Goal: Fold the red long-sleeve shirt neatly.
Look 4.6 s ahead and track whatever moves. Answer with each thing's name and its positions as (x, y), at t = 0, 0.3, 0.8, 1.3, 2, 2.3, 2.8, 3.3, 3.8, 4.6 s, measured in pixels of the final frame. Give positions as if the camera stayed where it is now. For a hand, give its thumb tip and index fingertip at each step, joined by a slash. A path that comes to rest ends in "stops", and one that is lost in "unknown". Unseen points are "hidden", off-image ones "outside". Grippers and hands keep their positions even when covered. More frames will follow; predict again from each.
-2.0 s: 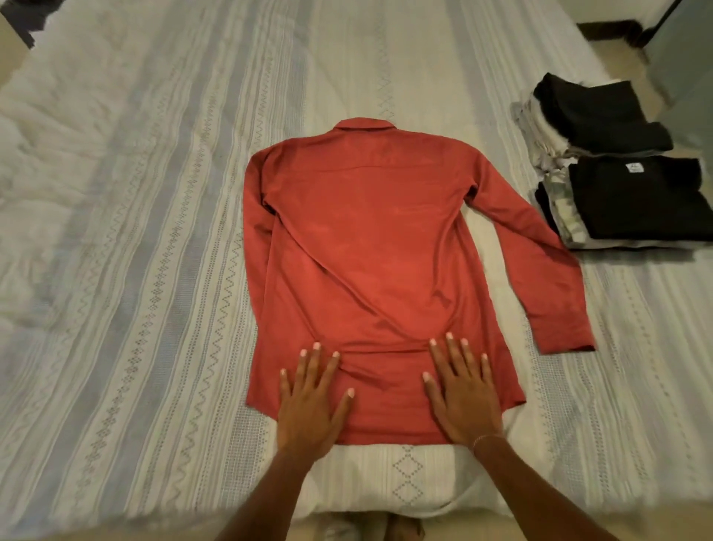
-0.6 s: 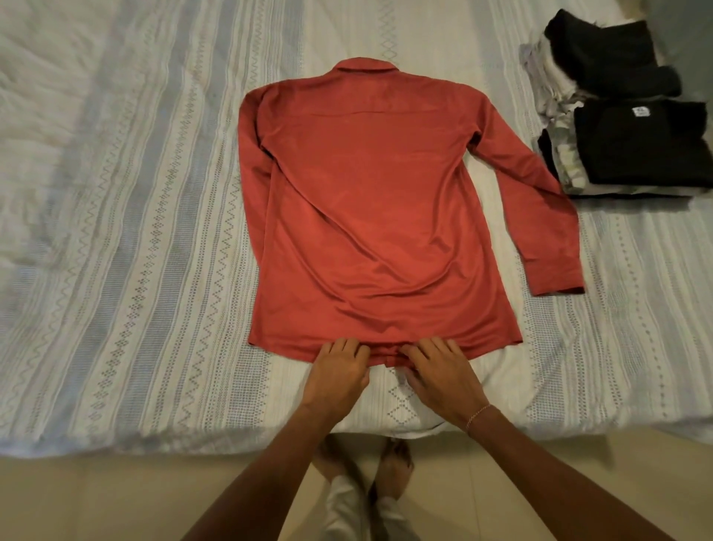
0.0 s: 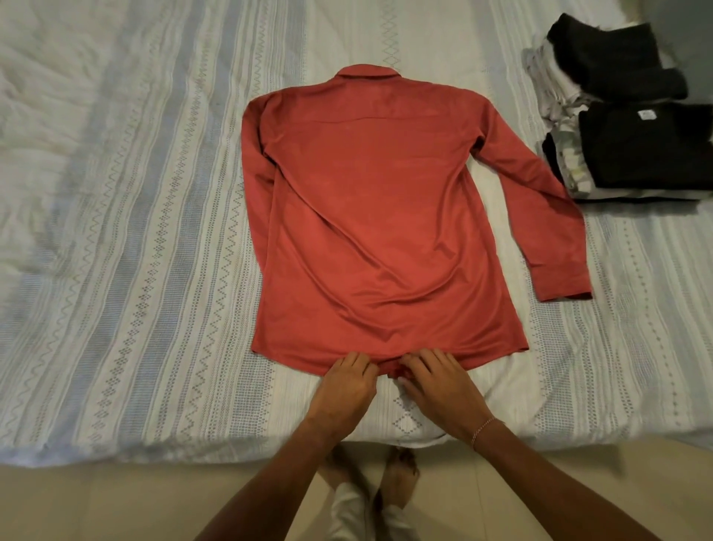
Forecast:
red long-sleeve shirt: (377, 214) (376, 213) (375, 215) (363, 209) (334, 186) (346, 190) (327, 187) (364, 183) (359, 158) (327, 124)
left hand: (366, 384)/(370, 381) (367, 397)/(368, 397) (264, 288)/(266, 294) (260, 252)/(256, 262) (190, 232)/(184, 238) (162, 228)/(165, 244) (104, 192)/(98, 191) (262, 181)/(269, 185) (219, 130)/(193, 138) (107, 130)/(84, 119)
right hand: (401, 376)/(404, 365) (403, 390)/(404, 391) (346, 328)/(361, 340) (247, 265)/(266, 260) (182, 248)/(186, 250) (218, 246)/(239, 243) (188, 237)/(191, 248) (295, 156)/(292, 153) (271, 140)/(293, 114) (271, 117)/(286, 94)

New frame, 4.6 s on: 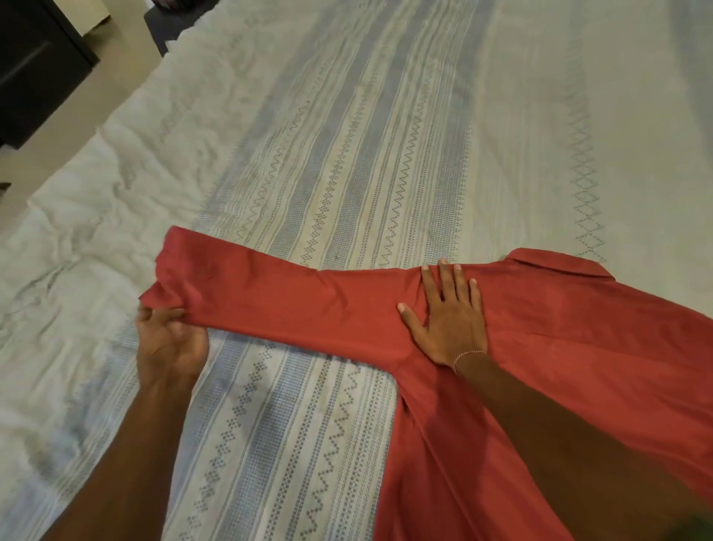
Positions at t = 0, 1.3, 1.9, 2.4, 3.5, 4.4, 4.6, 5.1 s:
red long-sleeve shirt: (546, 446) (476, 422) (505, 456) (549, 512) (686, 492) (586, 448) (598, 442) (585, 456)
left hand: (189, 304)/(165, 286) (113, 294)/(116, 314) (107, 292)/(111, 307) (313, 343)/(302, 324) outside/(700, 341) outside/(695, 309) outside/(695, 304) outside/(691, 334)
right hand: (405, 302)/(430, 265) (403, 303)/(428, 269) (357, 342)/(402, 284) (421, 351)/(441, 309) outside outside outside outside

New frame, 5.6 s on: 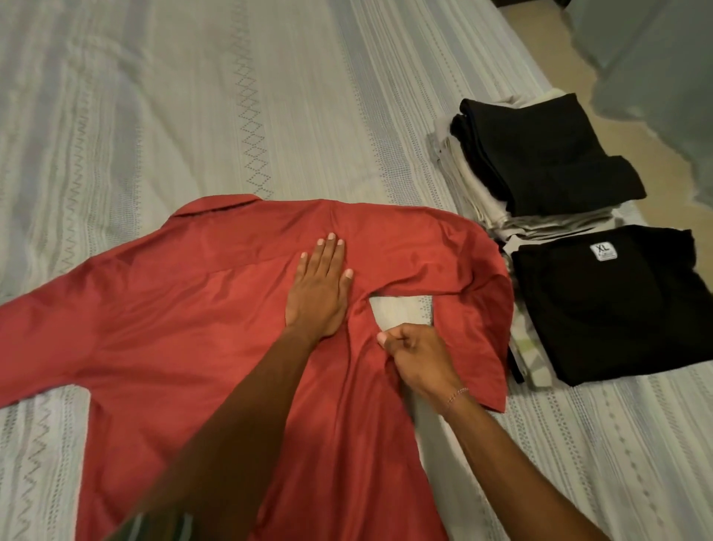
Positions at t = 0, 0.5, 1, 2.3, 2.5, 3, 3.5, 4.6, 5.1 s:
red long-sleeve shirt: (239, 385) (238, 399) (248, 418) (242, 507) (239, 510) (225, 530) outside outside (249, 495)
left hand: (345, 272)/(337, 242) (342, 301)/(331, 272) (335, 341)/(322, 306) outside outside outside outside outside outside
right hand: (380, 336)/(380, 350) (373, 387)/(388, 378) (391, 402)/(409, 401) outside outside outside outside outside outside

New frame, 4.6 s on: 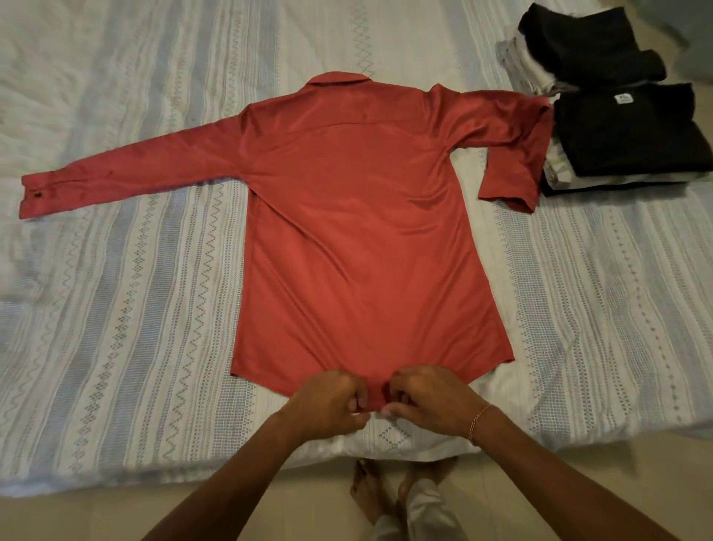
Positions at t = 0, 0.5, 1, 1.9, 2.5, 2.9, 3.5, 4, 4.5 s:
red long-sleeve shirt: (359, 223) (357, 226) (357, 226) (357, 226) (357, 226) (365, 219) (340, 217) (329, 224) (330, 227)
left hand: (365, 407)/(361, 404) (316, 353)/(265, 320) (304, 302)/(261, 281) (375, 277)/(366, 239) (459, 216)/(474, 209) (458, 193)/(454, 197) (385, 201)/(386, 198) (358, 204)/(371, 172) (399, 222)/(388, 202)
right hand: (382, 402)/(394, 395) (443, 316)/(471, 291) (439, 279)/(464, 257) (442, 263)/(457, 239) (460, 270)/(476, 252) (497, 282)/(494, 289) (419, 318)/(412, 290) (379, 338)/(386, 297) (372, 275)/(383, 251)

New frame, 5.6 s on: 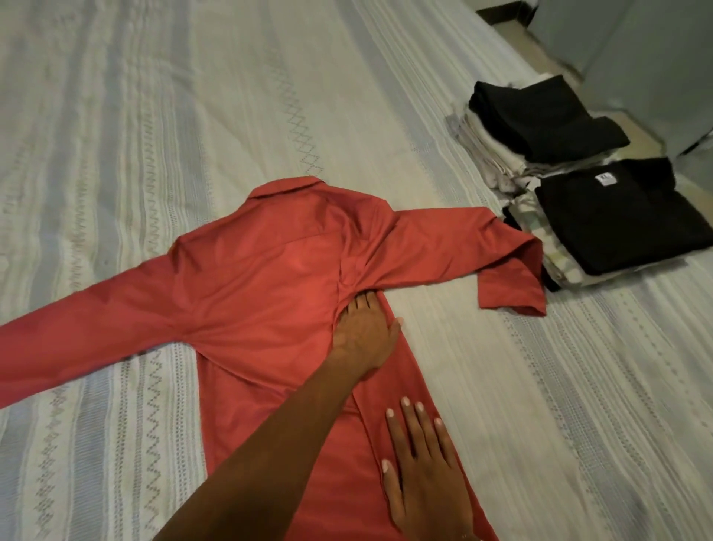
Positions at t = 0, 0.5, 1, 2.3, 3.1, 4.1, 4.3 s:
red long-sleeve shirt: (303, 368) (302, 343) (298, 345) (298, 346) (311, 344) (310, 359) (310, 359)
left hand: (394, 319)/(364, 292) (370, 251)/(368, 250) (311, 228)/(299, 242) (348, 203)/(330, 190) (339, 179)/(335, 189) (350, 212)/(340, 182) (347, 245)/(341, 225)
right hand: (386, 463)/(396, 412) (416, 244)/(411, 255) (324, 277)/(327, 283) (331, 245)/(337, 223) (357, 234)/(355, 242) (324, 301)/(342, 263) (341, 294)/(342, 268)

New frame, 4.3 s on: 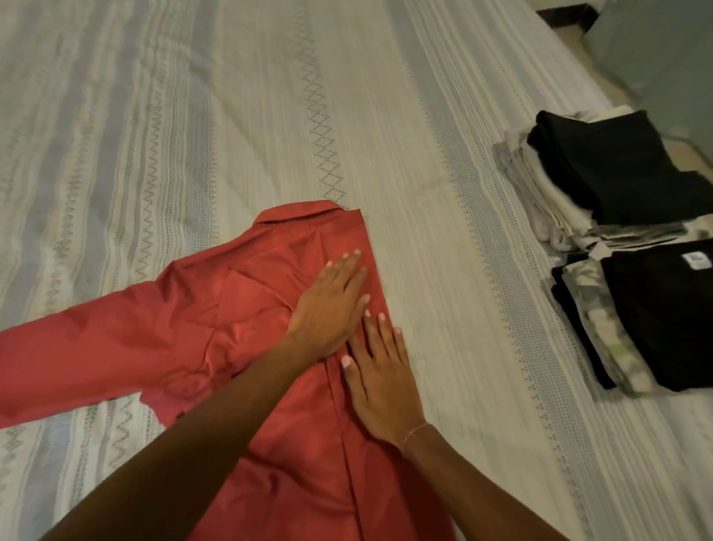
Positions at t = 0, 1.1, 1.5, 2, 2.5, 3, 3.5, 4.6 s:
red long-sleeve shirt: (306, 390) (306, 390) (306, 390) (314, 393) (318, 397) (327, 405) (314, 422) (313, 406)
left hand: (362, 295)/(358, 267) (421, 525)/(399, 448) outside/(403, 466) (210, 388)/(149, 382) (215, 372)/(217, 375) (286, 516)/(296, 463) outside outside
right hand: (348, 357)/(353, 322) outside outside (287, 457)/(286, 429) (202, 377)/(213, 367) (328, 452)/(324, 430) outside outside

